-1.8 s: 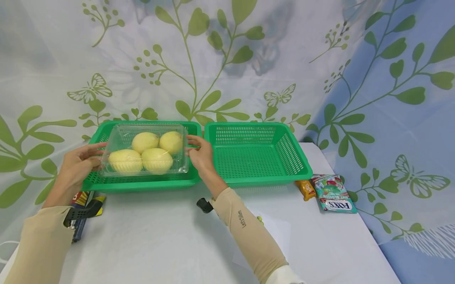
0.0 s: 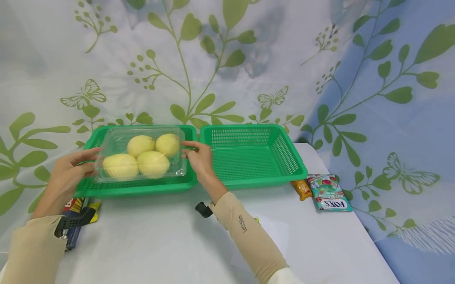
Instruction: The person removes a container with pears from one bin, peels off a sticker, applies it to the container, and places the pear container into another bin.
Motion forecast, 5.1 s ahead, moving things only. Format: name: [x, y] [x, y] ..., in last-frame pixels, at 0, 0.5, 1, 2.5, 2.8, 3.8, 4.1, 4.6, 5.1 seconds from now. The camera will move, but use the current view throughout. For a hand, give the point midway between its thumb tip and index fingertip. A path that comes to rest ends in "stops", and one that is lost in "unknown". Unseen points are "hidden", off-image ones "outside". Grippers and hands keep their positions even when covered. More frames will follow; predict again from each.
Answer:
clear plastic container of pears: [141, 153] [141, 155] [141, 154] [144, 156] [145, 156] [150, 161] [152, 165] [154, 173] [158, 184]
left hand: [101, 156] [100, 157] [101, 155] [102, 157] [103, 157] [108, 162] [109, 164] [109, 174] [112, 184]
right hand: [186, 147] [185, 147] [186, 147] [191, 148] [194, 148] [201, 150] [204, 152] [210, 155] [215, 161]

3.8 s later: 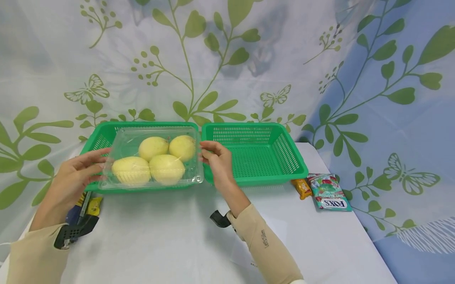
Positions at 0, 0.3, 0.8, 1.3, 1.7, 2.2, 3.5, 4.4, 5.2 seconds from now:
clear plastic container of pears: [153, 158] [154, 161] [157, 169] [161, 181] [164, 188] [165, 193] [176, 209] [181, 218] [184, 224]
left hand: [111, 158] [113, 160] [113, 169] [115, 180] [117, 186] [118, 190] [131, 201] [139, 209] [142, 215]
right hand: [203, 147] [207, 149] [213, 152] [218, 159] [220, 164] [221, 170] [230, 184] [231, 193] [232, 200]

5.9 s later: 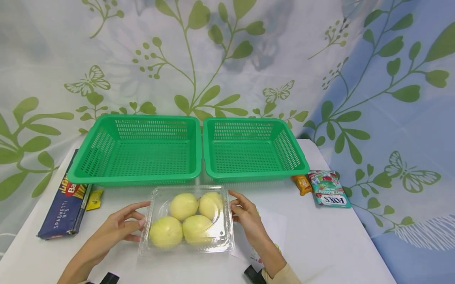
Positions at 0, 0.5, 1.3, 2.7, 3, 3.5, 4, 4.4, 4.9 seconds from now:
left hand: [148, 212] [147, 219] [155, 232] [157, 223] stops
right hand: [233, 198] [235, 203] [227, 227] [227, 218] [227, 218] [227, 218] [228, 218] [245, 211] [258, 208]

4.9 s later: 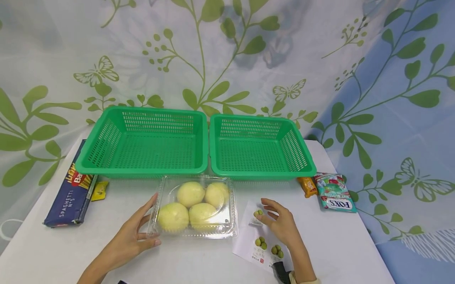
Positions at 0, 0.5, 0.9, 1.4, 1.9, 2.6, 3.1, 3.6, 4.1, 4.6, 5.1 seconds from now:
white sticker with pear picture: [257, 217] [257, 217] [256, 217] [257, 219] [257, 220] [254, 223] [255, 220] [247, 209] [225, 206] [209, 201] [199, 199]
left hand: [162, 219] [162, 219] [162, 219] [162, 219] [162, 219] [162, 219] [160, 218] [163, 213] [178, 219] [199, 227] [204, 227]
right hand: [262, 208] [259, 212] [259, 211] [261, 213] [261, 212] [260, 211] [261, 207] [251, 196] [231, 190] [213, 188] [203, 186]

